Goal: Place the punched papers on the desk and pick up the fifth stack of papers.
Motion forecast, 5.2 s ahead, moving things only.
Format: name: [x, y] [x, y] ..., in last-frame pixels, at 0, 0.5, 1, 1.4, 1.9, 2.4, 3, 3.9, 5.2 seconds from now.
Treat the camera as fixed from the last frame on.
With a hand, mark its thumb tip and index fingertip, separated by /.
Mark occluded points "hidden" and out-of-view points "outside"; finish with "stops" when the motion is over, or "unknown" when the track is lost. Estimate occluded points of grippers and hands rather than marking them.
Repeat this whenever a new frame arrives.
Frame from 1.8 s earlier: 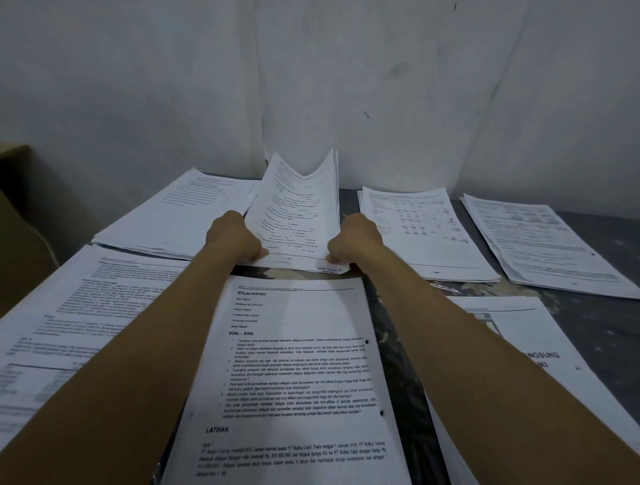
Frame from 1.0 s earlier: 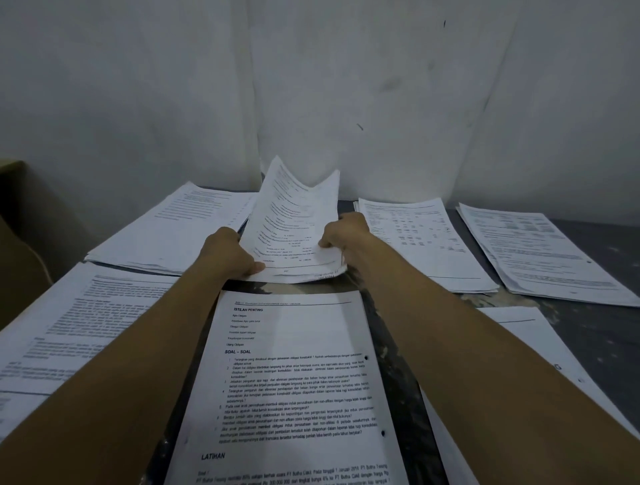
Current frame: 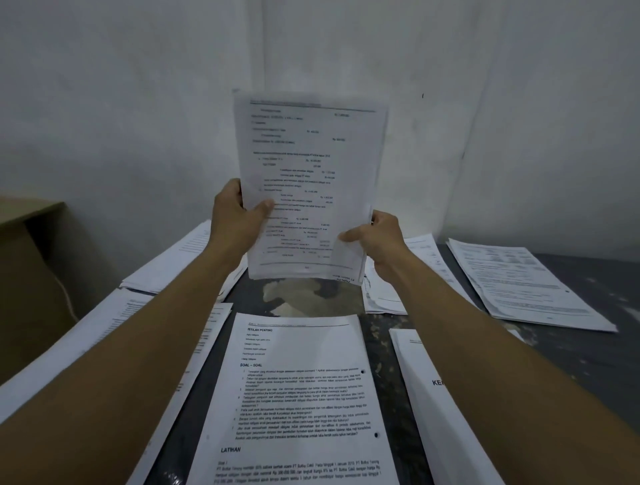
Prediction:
paper stack with sparse text and figures: [309, 190] [301, 212] [303, 220] [305, 213] [302, 212] [301, 216] [301, 215] [298, 220] [365, 177]
left hand: [273, 199]/[258, 189] [274, 197]/[261, 183] [282, 211]/[268, 195] [285, 205]/[269, 187] [286, 209]/[274, 192] [283, 203]/[273, 188] [279, 194]/[271, 182] [275, 181]/[266, 168] [325, 150]/[315, 143]
right hand: [337, 237]/[346, 220] [339, 221]/[344, 207] [339, 244]/[343, 220] [346, 233]/[344, 218] [344, 235]/[338, 222] [343, 207]/[344, 198] [341, 206]/[345, 197] [346, 176]/[359, 108] [418, 154]/[418, 152]

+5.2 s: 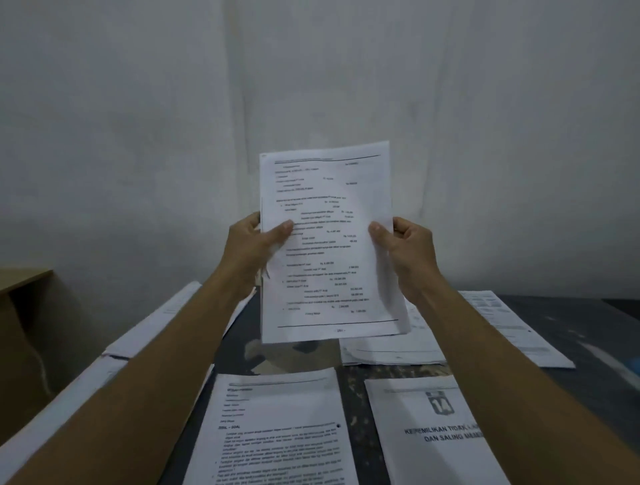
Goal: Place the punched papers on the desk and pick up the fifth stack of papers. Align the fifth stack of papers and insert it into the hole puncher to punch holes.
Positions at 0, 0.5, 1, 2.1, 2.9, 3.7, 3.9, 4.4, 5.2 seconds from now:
paper stack with sparse text and figures: [329, 243] [466, 294] [584, 325] [631, 369] outside outside outside outside outside
left hand: [293, 223]/[286, 217] [419, 271]/[412, 260] [540, 295]/[558, 292] [575, 340]/[563, 328] [589, 342]/[581, 333] [609, 364]/[595, 352] [609, 363]/[599, 348] stops
right hand: [370, 223]/[371, 221] [519, 266]/[515, 266] outside outside outside outside outside outside outside

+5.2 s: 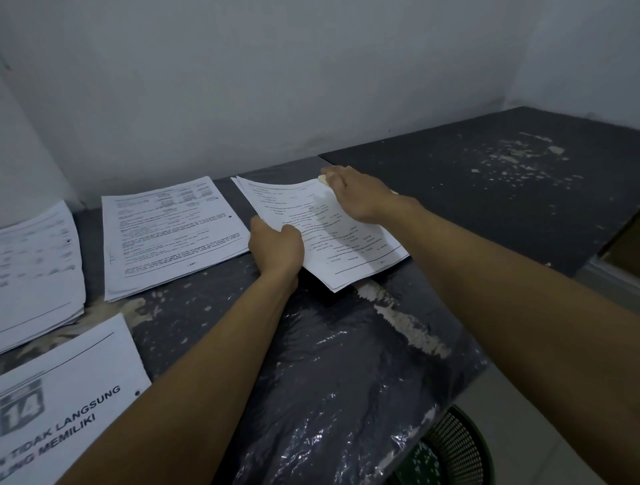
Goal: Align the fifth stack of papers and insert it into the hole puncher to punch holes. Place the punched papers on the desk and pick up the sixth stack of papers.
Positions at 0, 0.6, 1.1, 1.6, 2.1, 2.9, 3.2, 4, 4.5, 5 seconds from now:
paper stack with sparse text and figures: [320, 228] [319, 228] [323, 227] [282, 233] [162, 225] outside outside outside outside outside
left hand: [281, 229]/[274, 215] [280, 230]/[274, 216] [280, 232]/[276, 217] [232, 226]/[225, 211] [78, 217]/[58, 195] outside outside outside outside unknown
right hand: [334, 171]/[327, 167] [324, 176]/[322, 176] [327, 151]/[331, 159] [326, 155]/[327, 161] [243, 164]/[240, 164] outside outside outside outside unknown

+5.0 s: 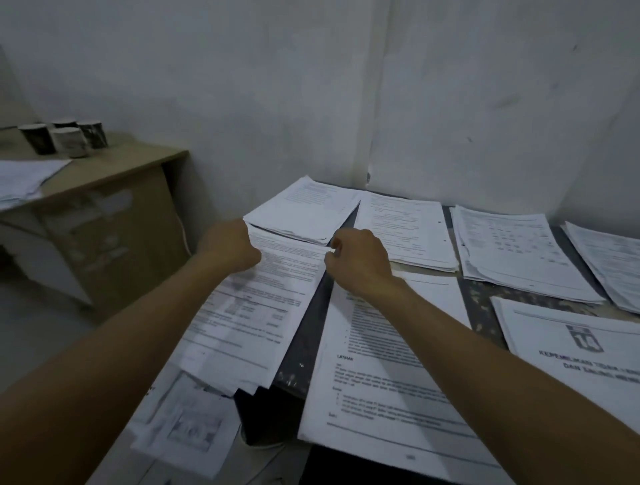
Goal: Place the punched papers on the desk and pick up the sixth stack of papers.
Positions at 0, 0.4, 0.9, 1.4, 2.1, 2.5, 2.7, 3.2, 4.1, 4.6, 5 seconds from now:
paper stack with dense text and a table: [255, 305] [246, 301] [243, 292] [251, 274] [235, 176] [240, 206] [234, 173] [244, 172] [242, 198] [243, 199] [237, 202]
left hand: [257, 250]/[246, 238] [248, 271]/[214, 263] [204, 262]/[194, 255] [190, 254]/[189, 252] [150, 160]/[158, 169] [165, 174]/[174, 174] [156, 150]/[156, 157] [182, 147]/[182, 142] [189, 163]/[181, 151] [191, 162]/[186, 148] [182, 148]/[180, 135]
right hand: [332, 253]/[335, 257] [285, 290]/[291, 298] [278, 308]/[290, 276] [288, 282]/[311, 254] [287, 168]/[291, 149] [288, 199]/[288, 187] [291, 176]/[292, 167] [293, 181]/[294, 177] [295, 192]/[306, 180] [295, 193]/[286, 180] [301, 148]/[341, 25]

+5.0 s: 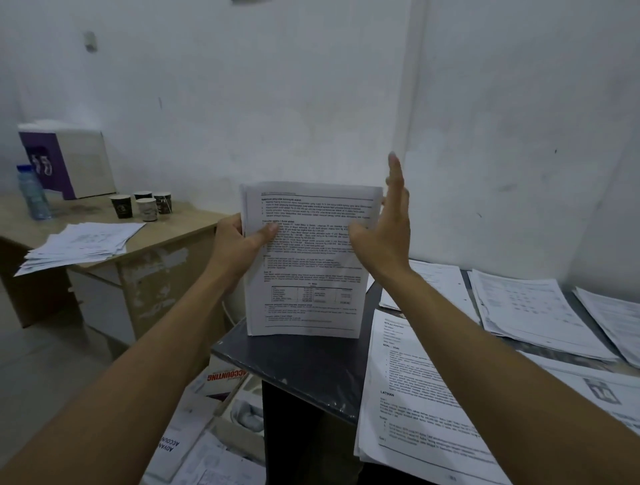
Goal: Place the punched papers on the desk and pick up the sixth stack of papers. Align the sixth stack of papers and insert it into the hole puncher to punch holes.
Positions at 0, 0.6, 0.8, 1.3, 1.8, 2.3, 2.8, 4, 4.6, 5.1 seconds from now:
paper stack with dense text and a table: [308, 260] [307, 250] [314, 229] [384, 218] [512, 233] outside outside outside outside outside
left hand: [277, 223]/[276, 215] [273, 206]/[272, 201] [279, 185]/[278, 179] [348, 183]/[346, 178] [454, 189]/[457, 206] [607, 227]/[604, 243] outside outside outside outside
right hand: [357, 225]/[389, 157] [356, 230]/[379, 198] [358, 226]/[355, 222] [432, 202]/[426, 210] [576, 211]/[568, 219] outside outside outside outside outside

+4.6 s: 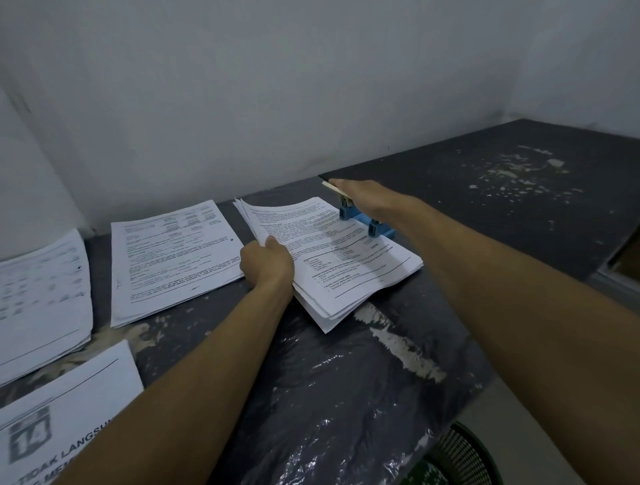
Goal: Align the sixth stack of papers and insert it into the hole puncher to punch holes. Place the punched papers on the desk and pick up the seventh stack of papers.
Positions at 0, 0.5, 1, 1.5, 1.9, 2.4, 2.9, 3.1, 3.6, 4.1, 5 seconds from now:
paper stack with dense text and a table: [328, 254] [328, 255] [324, 255] [314, 254] [320, 255] [320, 255] [316, 261] [301, 265] [162, 251] outside hidden
left hand: [268, 237]/[270, 246] [269, 238]/[269, 245] [268, 237]/[269, 245] [267, 237]/[271, 244] [268, 237]/[270, 246] [265, 236]/[272, 249] [256, 242]/[265, 253] [236, 241]/[251, 254] [35, 216]/[67, 222] outside unknown
right hand: [333, 181]/[337, 204] [332, 182]/[331, 194] [331, 199]/[327, 189] [327, 225]/[326, 202] [321, 195]/[317, 202] [328, 176]/[327, 195] [323, 182]/[329, 186] [332, 180]/[337, 204] [221, 182]/[237, 160] outside unknown

